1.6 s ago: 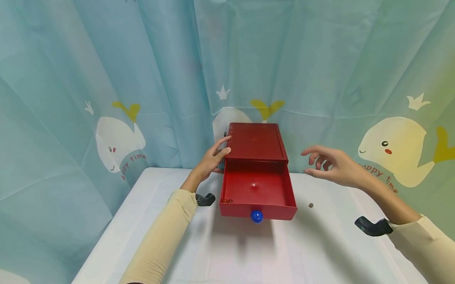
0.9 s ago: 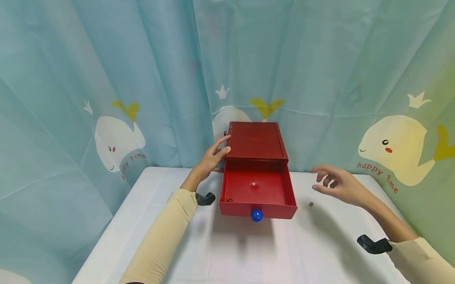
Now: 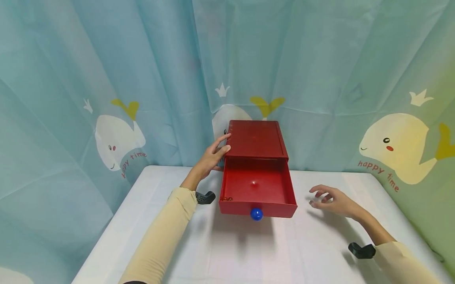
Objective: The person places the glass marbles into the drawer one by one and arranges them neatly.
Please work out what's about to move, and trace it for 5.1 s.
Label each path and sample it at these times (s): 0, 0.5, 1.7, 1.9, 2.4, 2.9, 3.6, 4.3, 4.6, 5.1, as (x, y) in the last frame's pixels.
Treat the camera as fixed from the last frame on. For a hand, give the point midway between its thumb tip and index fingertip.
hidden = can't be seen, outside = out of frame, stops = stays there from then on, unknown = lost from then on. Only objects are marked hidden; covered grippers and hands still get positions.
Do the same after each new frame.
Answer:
small glass marble: (311, 202) (311, 202) (311, 203) (311, 203) (311, 204) (312, 199) (310, 191) (310, 183) (313, 173) (312, 156)
right hand: (312, 200) (310, 205) (312, 206) (312, 206) (312, 206) (312, 200) (310, 194) (310, 187) (313, 178) (313, 160)

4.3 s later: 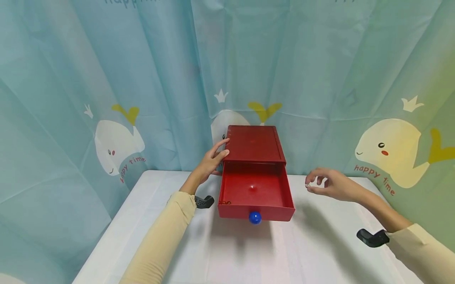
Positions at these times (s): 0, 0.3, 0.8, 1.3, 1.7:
small glass marble: (307, 185) (309, 176) (308, 159) (296, 148) (280, 147)
right hand: (307, 190) (310, 181) (310, 163) (298, 152) (281, 151)

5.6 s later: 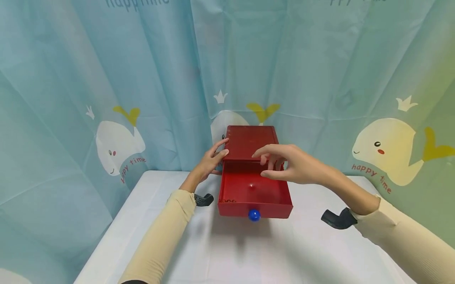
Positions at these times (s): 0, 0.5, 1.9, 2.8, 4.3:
red drawer with blue knob: (255, 192) (255, 192) (255, 192) (255, 191) (254, 175)
right hand: (259, 169) (278, 184) (260, 227) (252, 220) (253, 191)

